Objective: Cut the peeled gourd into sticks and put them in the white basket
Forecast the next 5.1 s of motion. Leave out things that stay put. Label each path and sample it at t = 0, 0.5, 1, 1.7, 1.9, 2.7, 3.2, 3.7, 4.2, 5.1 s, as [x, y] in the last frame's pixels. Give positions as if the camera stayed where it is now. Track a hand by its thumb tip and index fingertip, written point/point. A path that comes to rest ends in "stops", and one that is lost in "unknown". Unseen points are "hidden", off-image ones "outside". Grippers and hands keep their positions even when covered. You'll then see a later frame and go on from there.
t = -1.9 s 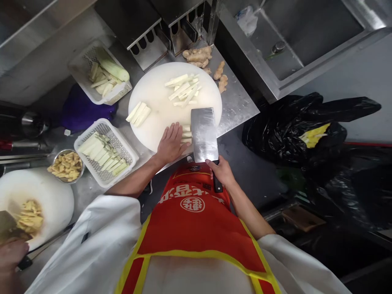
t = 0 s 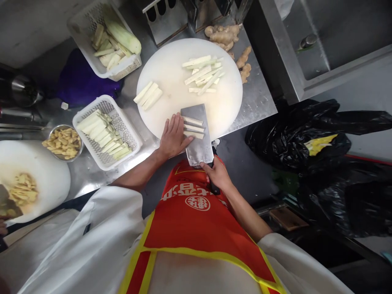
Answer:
steel cleaver with black handle: [198, 139] [185, 125] [244, 125] [224, 105] [214, 93] [172, 99] [172, 100] [172, 100] [171, 98] [154, 107]
small bunch of gourd sticks: [192, 128] [194, 114] [191, 124] [190, 122] [174, 117] [166, 108] [166, 111] stops
left hand: [193, 138]/[184, 117] [191, 118]/[185, 103] [201, 84]/[196, 73] [198, 129]/[188, 115] [185, 118]/[170, 110] [154, 98]/[144, 94] [154, 101]/[150, 93] [156, 101]/[153, 92] [115, 95]/[126, 91] [137, 110]/[139, 109]
right hand: [200, 161]/[206, 163] [190, 146]/[195, 146] [248, 150]/[254, 152] [250, 122]/[254, 120] [240, 112]/[241, 111] [195, 121]/[186, 112] [194, 121]/[186, 113] [195, 120]/[186, 113] [194, 120]/[186, 113] [177, 132]/[174, 128]

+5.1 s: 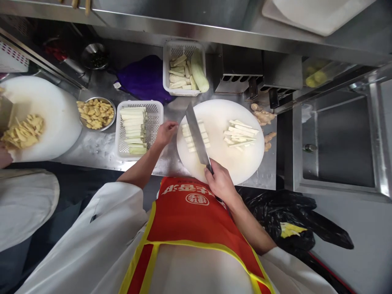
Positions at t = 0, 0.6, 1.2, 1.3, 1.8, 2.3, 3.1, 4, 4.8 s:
steel cleaver with black handle: [198, 139] [192, 141] [190, 135] [191, 135] [198, 138] [267, 136] [227, 153] [149, 154] [181, 155]
small bunch of gourd sticks: [198, 143] [198, 143] [198, 143] [198, 143] [198, 143] [198, 143] [202, 146] [137, 137] [132, 136]
small bunch of gourd sticks: [194, 129] [194, 129] [194, 129] [194, 129] [194, 129] [194, 129] [199, 135] [136, 129] [131, 122]
left hand: [177, 127]/[178, 126] [184, 133]/[184, 134] [185, 137]/[185, 138] [185, 137]/[186, 138] [190, 131]/[191, 126] [244, 133]/[246, 133] [204, 154]/[201, 131] [140, 147]/[140, 123] [146, 141]/[136, 127]
right hand: [206, 169]/[203, 162] [201, 169]/[197, 163] [197, 162]/[196, 161] [198, 161]/[197, 160] [201, 163]/[204, 163] [259, 163]/[261, 166] [234, 176]/[234, 177] [156, 173]/[159, 172] [189, 181]/[190, 181]

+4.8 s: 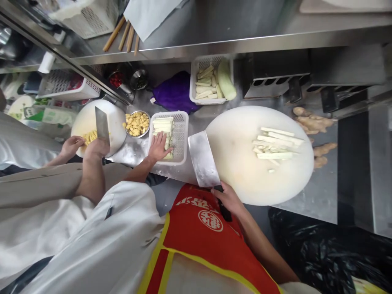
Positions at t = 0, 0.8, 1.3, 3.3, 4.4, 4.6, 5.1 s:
steel cleaver with black handle: [205, 163] [300, 202] [289, 171] outside [282, 169] [287, 167] [291, 163]
pile of thin gourd trimmings: [277, 145] [287, 150] [289, 154] hidden hidden hidden hidden
peeled pale green gourd: [225, 80] [225, 80] [225, 80] [225, 80] [229, 89] [236, 128] [230, 147]
left hand: [173, 147]/[166, 134] [273, 156]/[289, 129] [285, 161]/[286, 143] outside [230, 91]/[228, 93] [236, 126]/[231, 124] [207, 140]/[223, 131]
right hand: [212, 191]/[213, 191] [278, 218]/[275, 223] [257, 184]/[259, 184] outside [287, 203]/[281, 200] [296, 203]/[290, 201] [302, 200]/[302, 201]

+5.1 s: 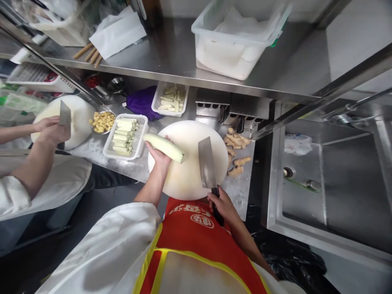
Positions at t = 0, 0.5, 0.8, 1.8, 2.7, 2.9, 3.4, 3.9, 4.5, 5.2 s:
steel cleaver with black handle: [208, 166] [214, 167] [211, 161] [206, 154] [197, 166] [193, 158] [196, 151] [201, 172] [205, 170] [176, 179]
peeled pale green gourd: [164, 148] [179, 155] [185, 147] [177, 137] [177, 154] [177, 153] [171, 158] [171, 158] [172, 161] [154, 161]
left hand: [147, 140]/[162, 136] [177, 160]/[177, 165] [197, 155]/[197, 152] [168, 136]/[158, 119] [185, 158]/[187, 158] [185, 159]/[188, 158] [193, 145]/[195, 143] [205, 150]/[203, 148] [164, 172]/[161, 163] [165, 168]/[169, 167]
right hand: [208, 193]/[210, 194] [218, 191]/[214, 188] [220, 187]/[213, 182] [211, 174]/[207, 176] [208, 193]/[202, 191] [201, 182]/[198, 183] [202, 171]/[201, 169] [213, 200]/[210, 187] [217, 200]/[214, 189] [186, 215]/[182, 200]

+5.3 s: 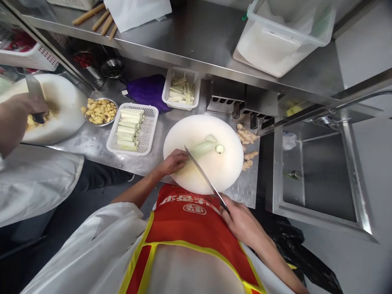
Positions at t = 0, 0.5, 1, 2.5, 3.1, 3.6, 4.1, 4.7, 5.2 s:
steel cleaver with black handle: [202, 172] [204, 173] [204, 173] [225, 163] [224, 162] [221, 156] [221, 153] [204, 144] [242, 152]
peeled pale green gourd: [188, 156] [190, 156] [190, 156] [194, 139] [197, 141] [198, 142] [201, 145] [200, 142] [202, 147]
left hand: [186, 164]/[189, 162] [185, 163]/[190, 162] [185, 164]/[190, 162] [191, 140]/[189, 135] [187, 135]/[189, 137] [196, 148]/[192, 140] [199, 153]/[194, 143] [196, 151]/[192, 142] [206, 150]/[213, 140]
right hand: [224, 209]/[213, 194] [226, 206]/[216, 193] [227, 207]/[216, 193] [231, 195]/[225, 188] [231, 194]/[225, 187] [235, 187]/[228, 182] [242, 181]/[242, 183] [217, 169]/[212, 166] [244, 181]/[243, 185]

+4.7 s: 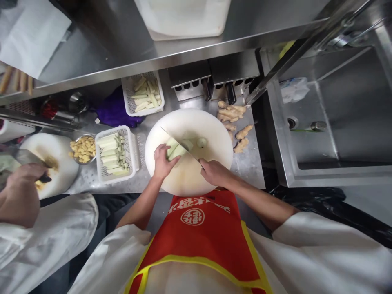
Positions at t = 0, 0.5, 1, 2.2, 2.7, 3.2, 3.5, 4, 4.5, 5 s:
steel cleaver with black handle: [182, 146] [222, 141] [226, 160] hidden [253, 184] [225, 164] [224, 159] [191, 158] [191, 161] [189, 158]
peeled pale green gourd: [173, 148] [178, 152] [178, 152] [178, 152] [176, 146] [182, 135] [186, 131] stops
peeled gourd section: [179, 152] [182, 157] [182, 157] [182, 157] [180, 150] [188, 142] [183, 145] [178, 168] [179, 166] [180, 165]
small round gourd end piece: [202, 143] [202, 143] [212, 143] hidden hidden hidden hidden hidden hidden hidden
left hand: [177, 155]/[170, 148] [187, 150]/[193, 136] [215, 149]/[208, 139] [340, 253]/[337, 236] [181, 158]/[167, 137] [187, 145]/[196, 133] [193, 151]/[187, 140] [185, 174]/[179, 164] [182, 178]/[179, 168] [182, 178]/[180, 168]
right hand: [203, 168]/[199, 165] [233, 174]/[233, 177] [234, 189]/[236, 193] unknown

